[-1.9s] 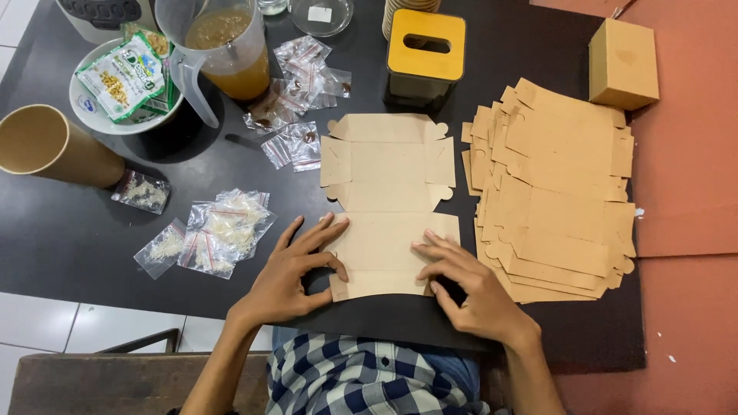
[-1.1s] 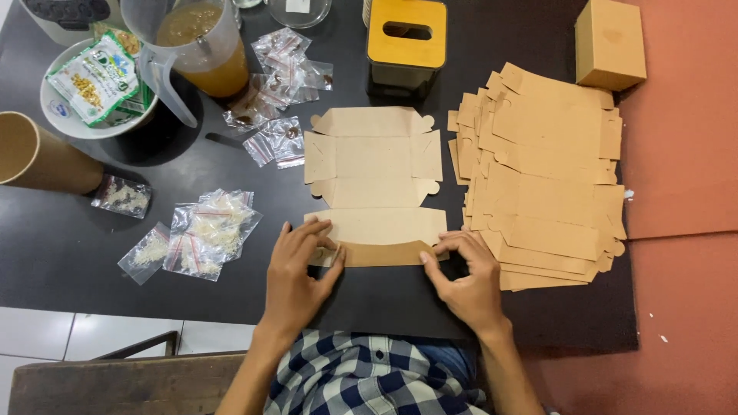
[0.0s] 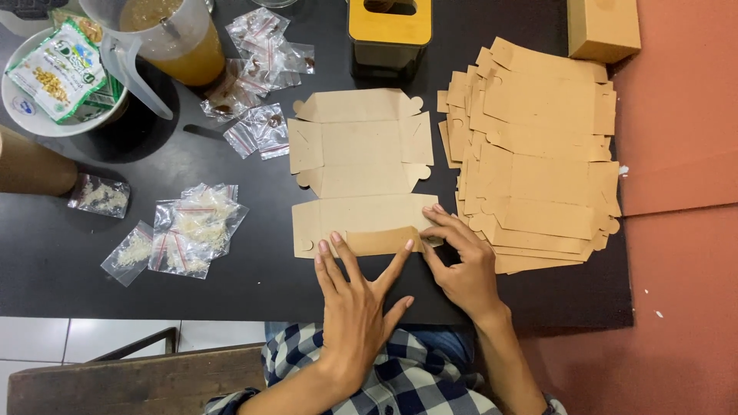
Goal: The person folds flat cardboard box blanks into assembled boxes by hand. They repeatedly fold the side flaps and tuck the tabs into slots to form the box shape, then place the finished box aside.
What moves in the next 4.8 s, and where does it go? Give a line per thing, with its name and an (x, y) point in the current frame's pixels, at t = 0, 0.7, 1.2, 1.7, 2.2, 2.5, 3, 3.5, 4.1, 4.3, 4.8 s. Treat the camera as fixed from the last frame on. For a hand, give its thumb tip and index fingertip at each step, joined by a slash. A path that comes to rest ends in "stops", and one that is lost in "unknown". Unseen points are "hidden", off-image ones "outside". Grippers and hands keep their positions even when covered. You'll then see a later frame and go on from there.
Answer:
left hand: (414, 300)/(412, 241) (413, 299)/(399, 239) (414, 300)/(399, 240) (414, 299)/(399, 239) (414, 300)/(399, 239) (415, 300)/(399, 238) (414, 299)/(399, 239) (414, 299)/(399, 239) (413, 299)/(399, 239) (405, 301)/(393, 240) (317, 269)/(320, 259)
right hand: (421, 240)/(421, 235) (413, 241)/(416, 222) (407, 231)/(405, 217) (408, 248)/(402, 214) (405, 236)/(404, 211) (406, 246)/(400, 211) (407, 239)/(401, 210) (410, 237)/(402, 211) (409, 237)/(400, 212) (410, 226)/(399, 204) (385, 250)/(332, 246)

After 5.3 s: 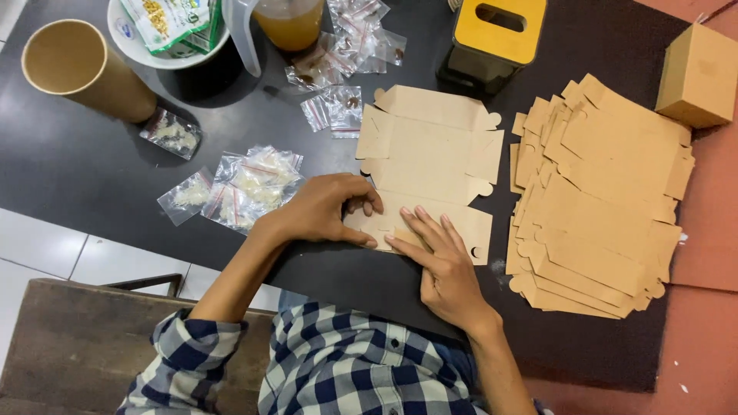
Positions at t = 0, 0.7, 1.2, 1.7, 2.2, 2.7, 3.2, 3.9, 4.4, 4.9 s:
left hand: (373, 247)/(373, 210) (375, 238)/(378, 205) (372, 244)/(377, 205) (376, 228)/(380, 206) (371, 247)/(378, 207) (376, 223)/(378, 207) (368, 247)/(372, 212) (373, 224)/(375, 211) (369, 245)/(374, 213) (384, 216)/(381, 209)
right hand: (434, 256)/(383, 238) (434, 257)/(384, 240) (435, 259)/(385, 241) (434, 257)/(385, 239) (435, 257)/(384, 238) (434, 256)/(384, 239) (435, 258)/(385, 240) (435, 259)/(385, 240) (436, 260)/(385, 240) (462, 253)/(432, 241)

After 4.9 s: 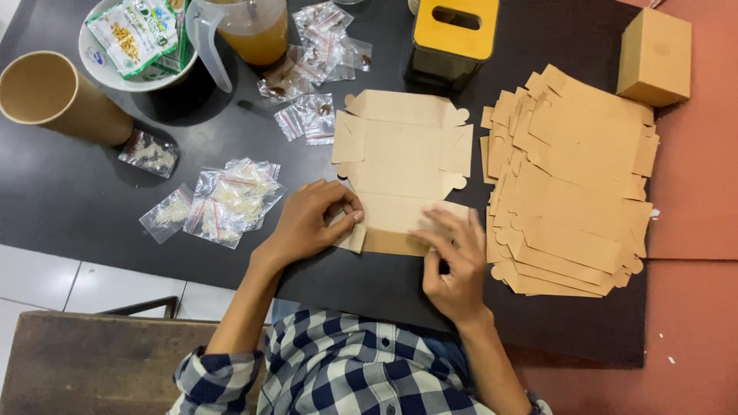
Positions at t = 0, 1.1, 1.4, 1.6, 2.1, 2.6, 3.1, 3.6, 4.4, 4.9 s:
die-cut kraft cardboard box blank: (399, 182) (404, 185) (402, 184) (402, 184) (403, 185) (391, 193) (388, 193) (388, 194) (392, 184) (392, 185)
left hand: (362, 216)/(359, 209) (377, 281)/(381, 284) (415, 270)/(419, 259) (428, 250)/(427, 246) (413, 268)/(447, 226) (400, 263)/(418, 242) (412, 260)/(414, 248) (416, 261)/(418, 243) (414, 247)/(421, 214) (415, 243)/(423, 204)
right hand: (439, 246)/(409, 236) (453, 257)/(465, 238) (457, 250)/(469, 236) (468, 239)/(471, 238) (439, 249)/(442, 239) (433, 258)/(424, 253) (438, 253)/(429, 246) (440, 254)/(429, 247) (410, 260)/(420, 184) (430, 208)/(433, 172)

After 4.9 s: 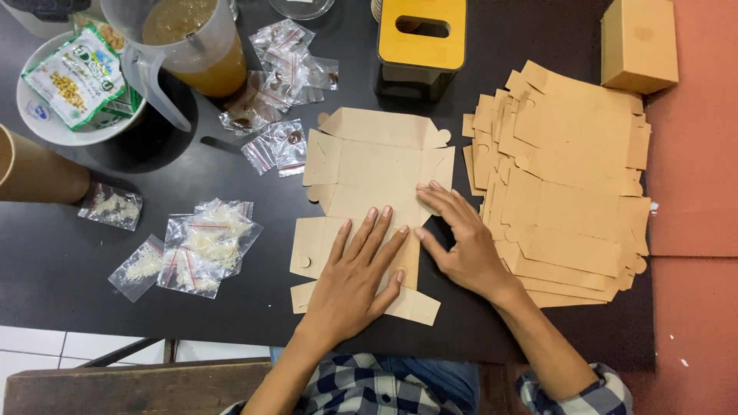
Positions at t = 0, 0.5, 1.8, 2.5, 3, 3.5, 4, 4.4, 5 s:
left hand: (403, 273)/(407, 229) (404, 274)/(409, 230) (403, 275)/(408, 233) (402, 267)/(409, 226) (404, 242)/(403, 187) (406, 241)/(406, 183) (405, 241)/(407, 183) (405, 241)/(404, 182) (349, 208)/(347, 176)
right hand: (416, 232)/(415, 195) (407, 282)/(411, 198) (408, 274)/(410, 202) (411, 259)/(400, 191) (410, 243)/(408, 180) (407, 275)/(410, 178) (413, 248)/(409, 180) (409, 285)/(408, 180) (417, 228)/(410, 183)

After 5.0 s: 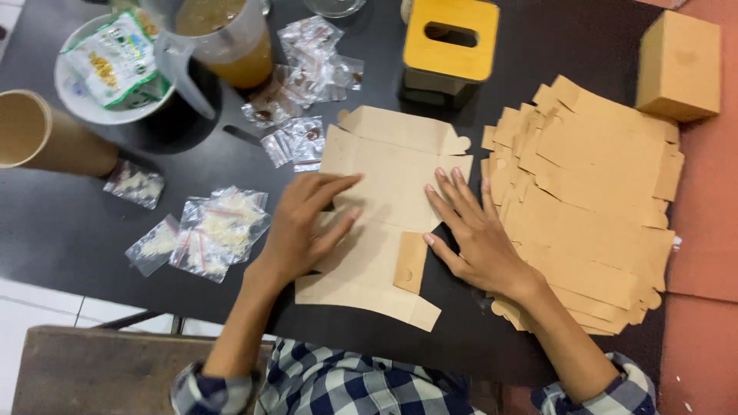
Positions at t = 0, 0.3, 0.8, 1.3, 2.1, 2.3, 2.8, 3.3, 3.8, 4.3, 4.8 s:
die-cut kraft cardboard box blank: (383, 214) (379, 216) (383, 234) (398, 236) (403, 232) stops
left hand: (359, 211)/(360, 179) (321, 256)/(298, 227) (348, 278)/(341, 254) (355, 269)/(353, 262) (353, 272)/(346, 238) (352, 294)/(347, 247) (358, 248)/(345, 244) (358, 279)/(351, 252) (355, 260)/(350, 249) (356, 265)/(351, 250) (352, 302)/(349, 260)
right hand: (425, 237)/(423, 191) (412, 281)/(420, 195) (416, 279)/(392, 234) (408, 282)/(365, 276) (406, 278)/(368, 272) stops

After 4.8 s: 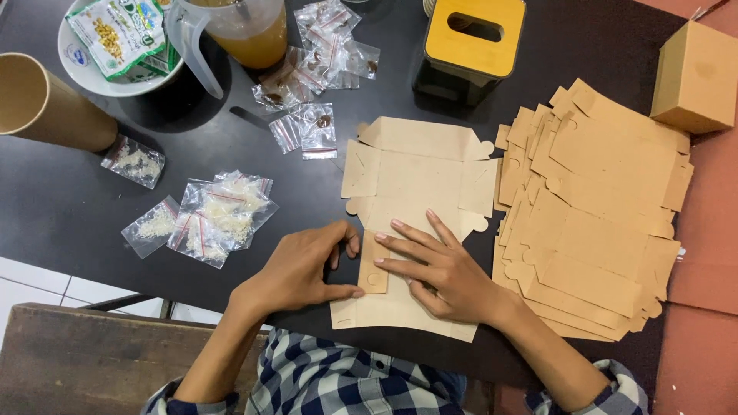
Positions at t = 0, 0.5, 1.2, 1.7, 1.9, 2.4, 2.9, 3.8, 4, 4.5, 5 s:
die-cut kraft cardboard box blank: (414, 228) (412, 228) (414, 230) (412, 240) (408, 261) (379, 304) (385, 269) (393, 271) (394, 271) (395, 270) (383, 256)
left hand: (355, 296)/(354, 252) (362, 252)/(350, 234) (360, 279)/(368, 229) (351, 289)/(350, 262) (348, 297)/(339, 282) (305, 242)/(327, 244) (331, 226)/(328, 228) (355, 239)/(356, 191) (380, 244)/(360, 193) (426, 274)/(410, 212) (433, 276)/(426, 211)
right hand: (411, 274)/(375, 266) (411, 275)/(374, 267) (445, 300)/(390, 271) (474, 267)/(474, 278) (472, 277)/(477, 277) (463, 256)/(451, 259) (457, 237)/(460, 239) (439, 247)/(453, 241) (433, 249)/(442, 238) (440, 243)/(429, 233) (432, 239)/(437, 185)

